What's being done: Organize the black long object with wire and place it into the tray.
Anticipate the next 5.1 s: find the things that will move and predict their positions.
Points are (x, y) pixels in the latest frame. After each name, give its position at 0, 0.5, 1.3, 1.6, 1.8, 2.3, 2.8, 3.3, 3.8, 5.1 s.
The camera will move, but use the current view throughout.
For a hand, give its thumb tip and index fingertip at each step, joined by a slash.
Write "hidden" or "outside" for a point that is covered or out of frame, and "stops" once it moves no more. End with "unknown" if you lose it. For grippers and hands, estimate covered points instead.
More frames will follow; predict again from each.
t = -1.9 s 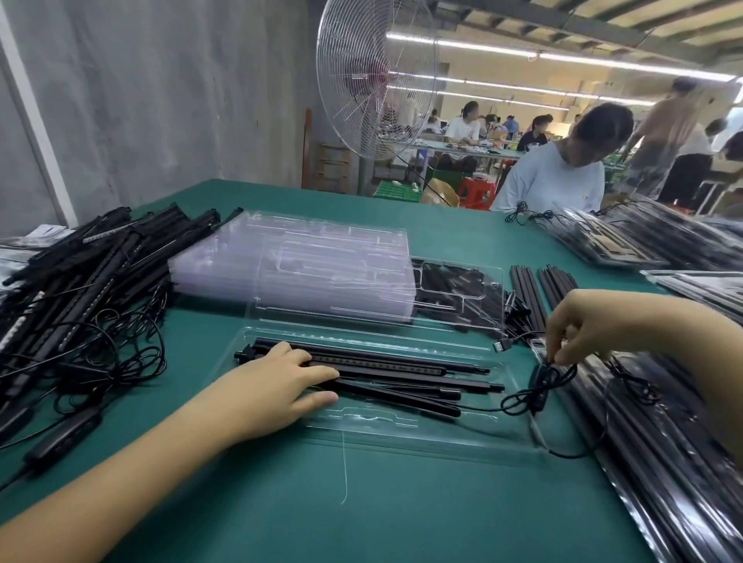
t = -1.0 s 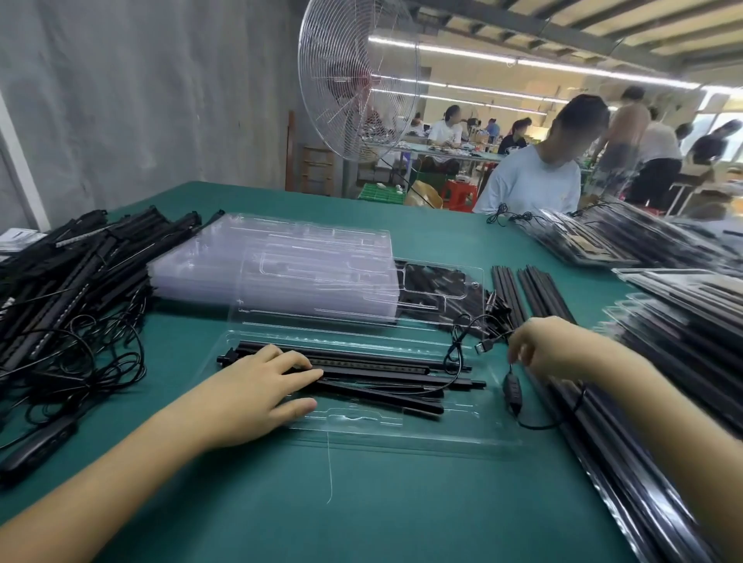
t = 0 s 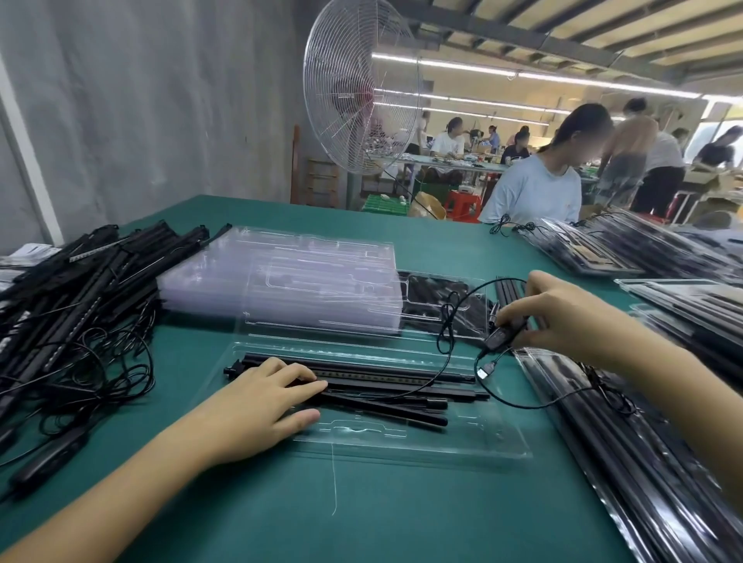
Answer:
black light bar's USB cable with inline controller: (503, 337) (432, 315) (359, 425) (353, 428) (351, 428) (347, 432) (357, 430) (356, 430) (343, 435) (336, 426)
left hand: (321, 406)/(334, 370) (320, 406)/(333, 373) (280, 355)/(304, 356) (354, 412)/(356, 399) (354, 428)/(355, 411) (352, 406)/(330, 419) (342, 501)/(344, 510) unknown
right hand: (504, 342)/(488, 320) (435, 330)/(442, 310) (357, 438)/(364, 420) (355, 438)/(362, 424) (351, 431)/(357, 428) (375, 430)/(339, 417) (427, 407)/(369, 414) (503, 401)/(483, 396) (494, 429)/(509, 417) (486, 396)/(481, 399)

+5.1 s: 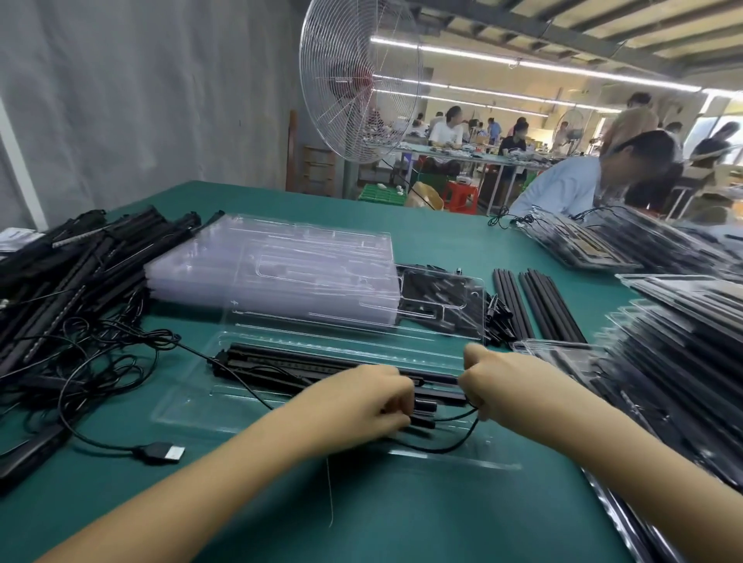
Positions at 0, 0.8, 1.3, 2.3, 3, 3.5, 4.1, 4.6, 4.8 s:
clear plastic clamshell tray with black rods: (348, 371) (348, 371) (348, 371) (348, 371) (348, 371) (348, 371) (351, 380) (353, 385) (354, 397)
left hand: (413, 412)/(411, 408) (420, 413)/(418, 411) (423, 390)/(418, 412) (425, 436)/(418, 426) (417, 428)/(419, 419) (424, 437)/(447, 421) (492, 508)/(433, 463) (492, 509)/(433, 492) (488, 512)/(427, 485)
right hand: (484, 391)/(479, 394) (435, 441)/(411, 423) (520, 441)/(419, 457) (428, 439)/(442, 432) (466, 448)/(461, 435) (478, 444)/(467, 422) (488, 318)/(505, 311) (489, 313)/(489, 358) (453, 357)/(463, 388)

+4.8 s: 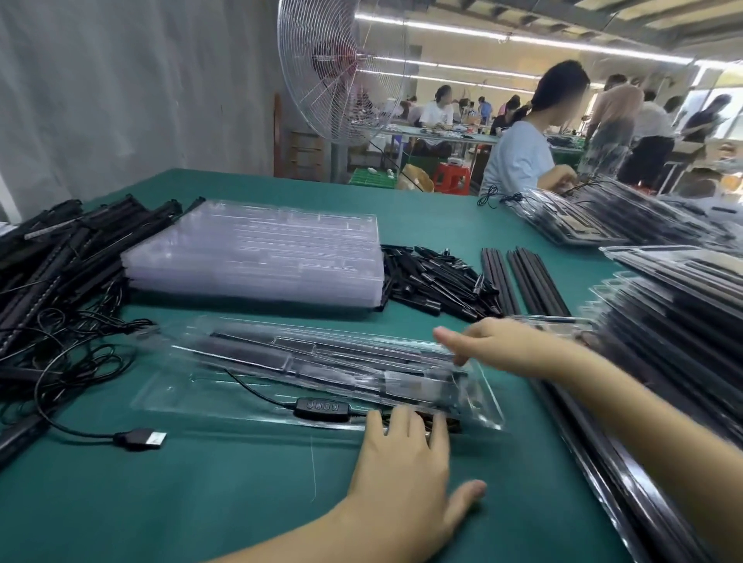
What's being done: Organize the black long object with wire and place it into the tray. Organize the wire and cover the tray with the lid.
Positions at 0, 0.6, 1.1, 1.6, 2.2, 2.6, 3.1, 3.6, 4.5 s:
black light bar's USB cable with inline controller: (322, 409) (322, 409) (322, 409) (322, 409) (322, 409) (319, 398) (312, 370) stops
clear plastic clamshell tray with black rods: (331, 375) (321, 378) (321, 377) (323, 377) (326, 377) (317, 367) (283, 353) stops
left hand: (470, 483)/(413, 460) (396, 520)/(399, 473) (175, 327)/(188, 332) (217, 326)/(222, 290) (352, 403)/(363, 352) (344, 382)/(349, 334) (318, 368)/(318, 313) (321, 367)/(318, 318) (319, 361)/(321, 315)
right hand: (434, 333)/(447, 365) (406, 395)/(404, 349) (410, 412)/(404, 347) (400, 400)/(406, 348) (466, 355)/(483, 353) (459, 387)/(458, 375) (436, 361)/(427, 345) (434, 352)/(424, 345) (424, 365)/(427, 360)

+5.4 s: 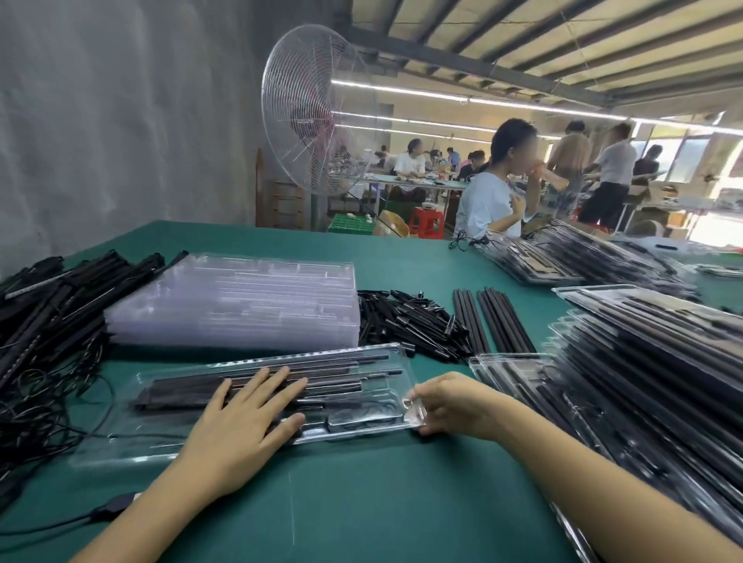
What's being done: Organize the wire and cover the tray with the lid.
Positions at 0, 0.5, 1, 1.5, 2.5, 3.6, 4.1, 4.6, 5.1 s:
black light bar's USB cable with inline controller: (296, 420) (298, 416) (293, 415) (300, 409) (302, 397) (295, 392) (285, 389) (289, 396) (305, 410)
clear plastic clamshell tray with black rods: (261, 402) (261, 400) (260, 396) (285, 388) (287, 364) (288, 352) (286, 349) (291, 366) (314, 379)
left hand: (291, 420)/(302, 364) (293, 421)/(302, 366) (292, 405)/(301, 362) (282, 405)/(304, 450) (300, 379)/(297, 377) (301, 373)/(293, 371) (294, 370)/(288, 374) (295, 377)/(287, 383) (314, 387)/(312, 389)
right hand: (407, 396)/(403, 403) (417, 407)/(418, 403) (397, 394)/(403, 395) (419, 392)/(419, 385) (417, 377)/(419, 376) (420, 367)/(417, 362) (421, 363)/(418, 362) (415, 346)/(393, 361) (302, 388)/(313, 388)

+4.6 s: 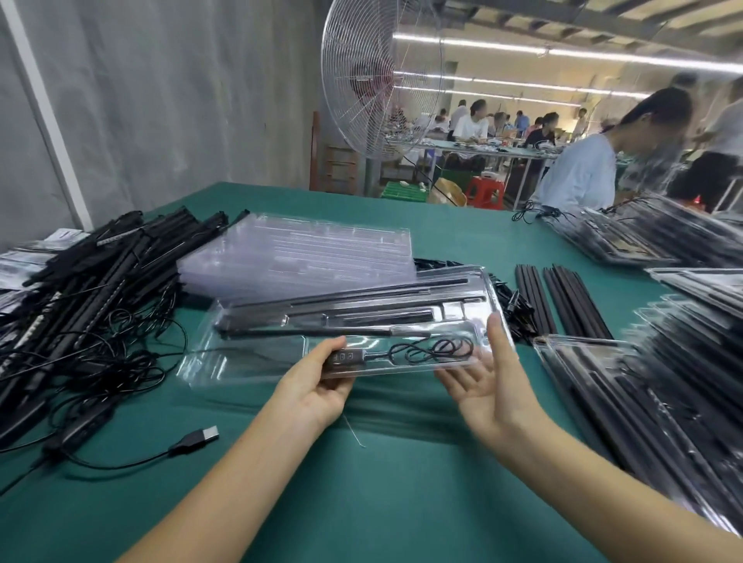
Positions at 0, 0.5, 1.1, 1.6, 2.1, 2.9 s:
black light bar's USB cable with inline controller: (345, 358) (361, 373) (353, 370) (333, 360) (322, 365) (419, 352)
clear plastic clamshell tray with black rods: (348, 329) (376, 340) (363, 331) (335, 331) (325, 331) (416, 316)
left hand: (351, 339)/(344, 345) (370, 351)/(368, 353) (359, 349)/(358, 354) (335, 342)/(326, 346) (388, 353)/(389, 355) (406, 274)/(412, 271)
right hand: (482, 319)/(454, 333) (358, 351)/(369, 352) (353, 349)/(367, 353) (458, 351)/(468, 360) (454, 359)/(459, 363) (582, 294)/(577, 303)

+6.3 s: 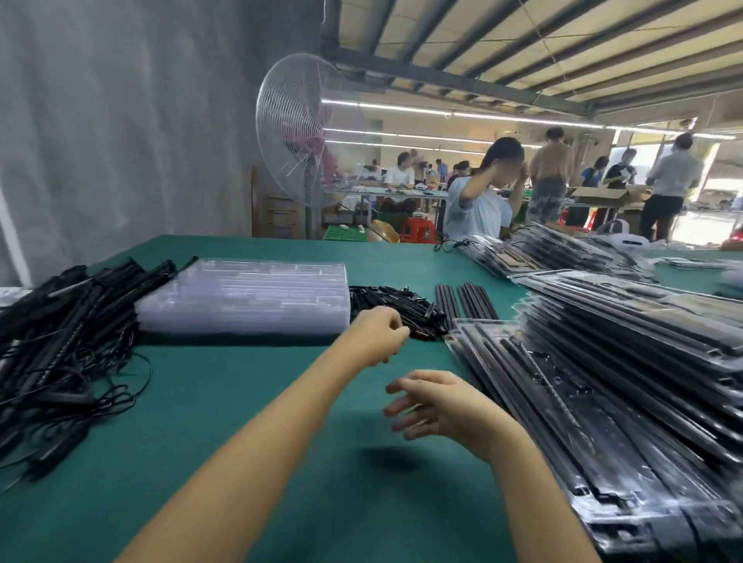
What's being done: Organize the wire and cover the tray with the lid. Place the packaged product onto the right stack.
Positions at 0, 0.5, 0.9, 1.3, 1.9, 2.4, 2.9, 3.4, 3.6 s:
empty clear plastic clamshell tray: (255, 286) (255, 286) (251, 272) (254, 274) (253, 269) (249, 246) (254, 265) stops
left hand: (402, 329)/(398, 343) (284, 309)/(284, 299) (281, 301)/(281, 307) (263, 298)/(281, 296) (278, 267)/(291, 267) (275, 247)/(275, 245) (294, 268)/(299, 270) (297, 294)/(300, 293) (296, 296)/(299, 296)
right hand: (396, 388)/(387, 398) (342, 326)/(334, 314) (327, 325)/(322, 315) (315, 325)/(309, 315) (308, 299)/(306, 289) (297, 294)/(304, 276) (313, 297)/(317, 298) (334, 291)/(326, 300) (332, 294)/(325, 303)

